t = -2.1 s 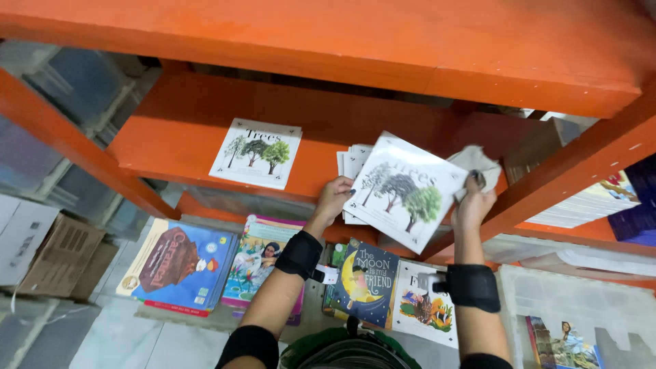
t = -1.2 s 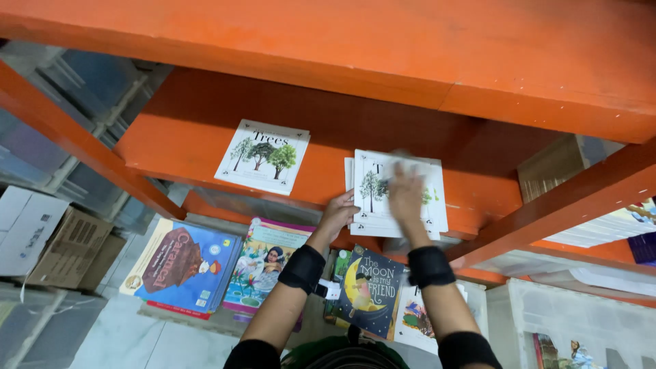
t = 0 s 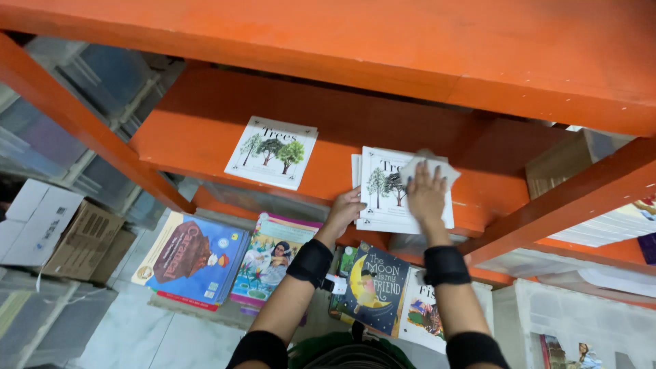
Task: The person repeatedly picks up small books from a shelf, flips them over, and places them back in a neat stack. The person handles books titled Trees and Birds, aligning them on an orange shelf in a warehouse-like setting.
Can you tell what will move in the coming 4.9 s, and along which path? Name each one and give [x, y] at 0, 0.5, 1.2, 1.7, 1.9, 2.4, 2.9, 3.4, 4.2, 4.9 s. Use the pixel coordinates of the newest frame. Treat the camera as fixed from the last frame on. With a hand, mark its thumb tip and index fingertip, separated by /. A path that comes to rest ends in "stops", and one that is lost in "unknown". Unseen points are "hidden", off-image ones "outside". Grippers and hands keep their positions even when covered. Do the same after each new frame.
white cleaning cloth: [428, 171] [437, 182] [436, 163] [421, 189] [438, 181] [431, 187] [478, 200] stops
white Trees book: [406, 189] [406, 189] [404, 190] [407, 192] [406, 191] [405, 192] [406, 177] [415, 193] [324, 162] [276, 151]
left hand: [367, 206]/[369, 185] [365, 202]/[361, 175] [365, 205]/[360, 178] [363, 207]/[361, 179] [364, 205]/[361, 179] [362, 207]/[360, 180] [366, 199]/[369, 179] [364, 197]/[363, 172] [277, 188]/[269, 165] [240, 164]/[238, 144]
right hand: [409, 181]/[418, 163] [415, 196]/[423, 175] [416, 171]/[425, 155] [404, 206]/[408, 185] [417, 191]/[429, 171] [410, 200]/[421, 180] [441, 197]/[465, 177] [440, 206]/[448, 193] [347, 201]/[367, 175] [295, 171]/[307, 153]

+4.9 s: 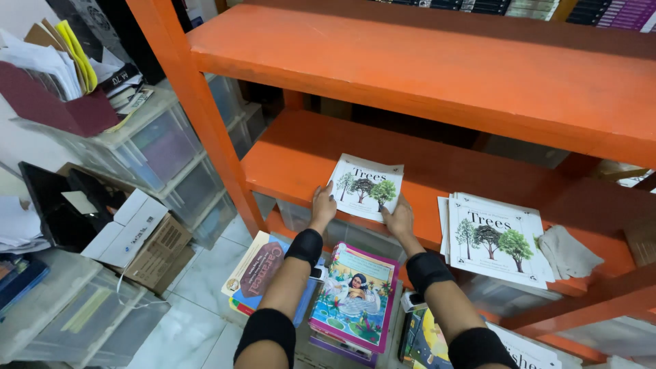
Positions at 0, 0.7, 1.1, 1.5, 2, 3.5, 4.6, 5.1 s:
white cleaning cloth: [567, 253] [567, 253] [567, 253] [560, 248] [489, 234] [518, 220] [520, 239] [494, 240]
left hand: [331, 195]/[331, 178] [338, 194]/[326, 174] [399, 226]/[403, 213] [460, 253]/[449, 231] [463, 245]/[460, 231] [461, 245]/[468, 238] [459, 252]/[461, 241] [458, 255]/[456, 239]
right hand: [382, 207]/[394, 192] [378, 209]/[397, 196] [507, 247]/[523, 233] [547, 262]/[552, 249] [473, 240]/[479, 226] [495, 220]/[505, 205] [496, 245]/[505, 226] [475, 247]/[481, 227]

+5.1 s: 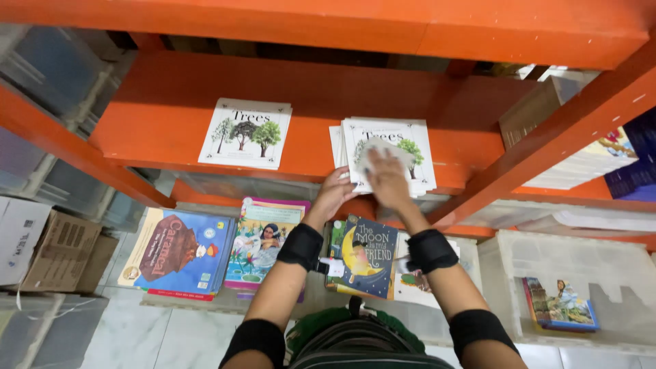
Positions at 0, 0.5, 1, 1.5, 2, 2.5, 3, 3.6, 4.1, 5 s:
white cleaning cloth: [384, 160] [362, 152] [395, 136] [390, 129] [371, 179] [464, 153] [419, 150] [411, 146] [372, 149] [405, 135]
white Trees book: [390, 156] [390, 155] [392, 157] [390, 156] [390, 165] [403, 144] [387, 171] [386, 167] [396, 153] [391, 160]
left hand: [354, 184]/[352, 167] [354, 187]/[342, 161] [355, 188]/[347, 158] [353, 188]/[347, 160] [338, 166]/[355, 167] [348, 168]/[347, 154] [348, 183]/[352, 172] [364, 179]/[357, 156] [361, 161]/[360, 145] [352, 169]/[352, 154]
right hand: [367, 172]/[371, 149] [351, 170]/[349, 147] [376, 143]/[384, 123] [375, 140]/[382, 123] [362, 203]/[362, 172] [458, 145]/[458, 136] [406, 158]/[406, 140] [392, 159]/[402, 136] [363, 172]/[360, 147] [385, 145]/[397, 122]

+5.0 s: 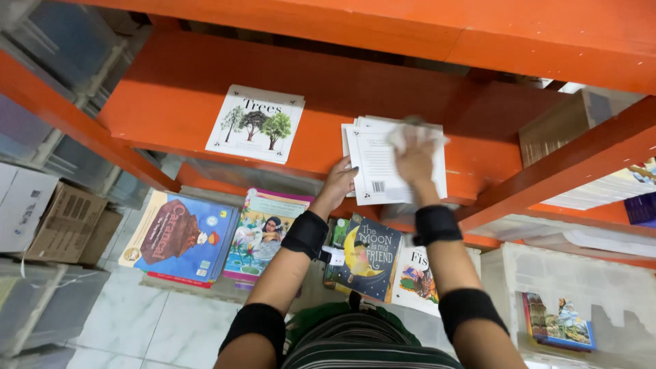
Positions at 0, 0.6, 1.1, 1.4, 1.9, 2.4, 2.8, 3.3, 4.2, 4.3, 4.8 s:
white cleaning cloth: [415, 138] [397, 147] [452, 160] [465, 179] [465, 179] [465, 179] [465, 179] [465, 179] [460, 166] [465, 170] [451, 156]
white Trees book: [399, 164] [398, 163] [397, 166] [401, 171] [410, 193] [290, 167] [242, 123] [241, 127] [245, 133] stops
left hand: [358, 169]/[359, 154] [355, 164]/[359, 154] [358, 166]/[361, 158] [368, 166]/[371, 156] [382, 209]/[381, 187] [247, 200]/[244, 175] [201, 143]/[200, 125] [206, 147]/[202, 133] [260, 178]/[266, 165] [307, 182]/[313, 171] [361, 193]/[341, 171]
right hand: [394, 147]/[408, 125] [381, 162]/[392, 137] [436, 179]/[448, 155] [385, 204]/[412, 160] [437, 232]/[437, 199] [323, 212]/[343, 168] [269, 153]/[281, 126] [269, 154]/[279, 135] [453, 179]/[452, 157] [450, 188]/[452, 167] [453, 173]/[457, 160]

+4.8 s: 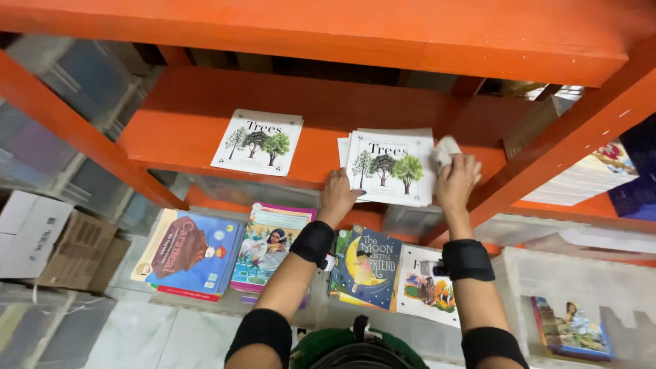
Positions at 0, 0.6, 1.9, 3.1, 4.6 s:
white cleaning cloth: [447, 154] [405, 152] [419, 156] [384, 178] [386, 158]
left hand: [363, 189]/[343, 170] [357, 181]/[360, 173] [356, 180]/[363, 173] [350, 181]/[357, 177] [359, 183]/[360, 178]
right hand: [448, 166]/[452, 154] [388, 163]/[393, 142] [406, 158]/[416, 140] [369, 191]/[377, 167] [375, 166]/[377, 147]

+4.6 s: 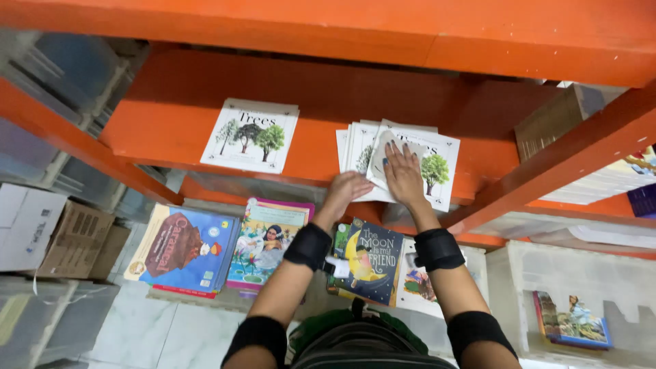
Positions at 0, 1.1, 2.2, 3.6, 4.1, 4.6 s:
white cleaning cloth: [395, 155] [419, 146] [436, 192] [424, 134] [425, 138] [405, 143]
white Trees book: [411, 166] [403, 174] [418, 160] [397, 159] stops
left hand: [367, 183]/[368, 177] [363, 207]/[354, 170] [375, 193]/[379, 181] [364, 184]/[357, 154] stops
right hand: [384, 164]/[387, 144] [397, 151]/[407, 133] [439, 199]/[436, 172] [413, 139]/[423, 123] [408, 143]/[418, 124] [392, 156]/[396, 136]

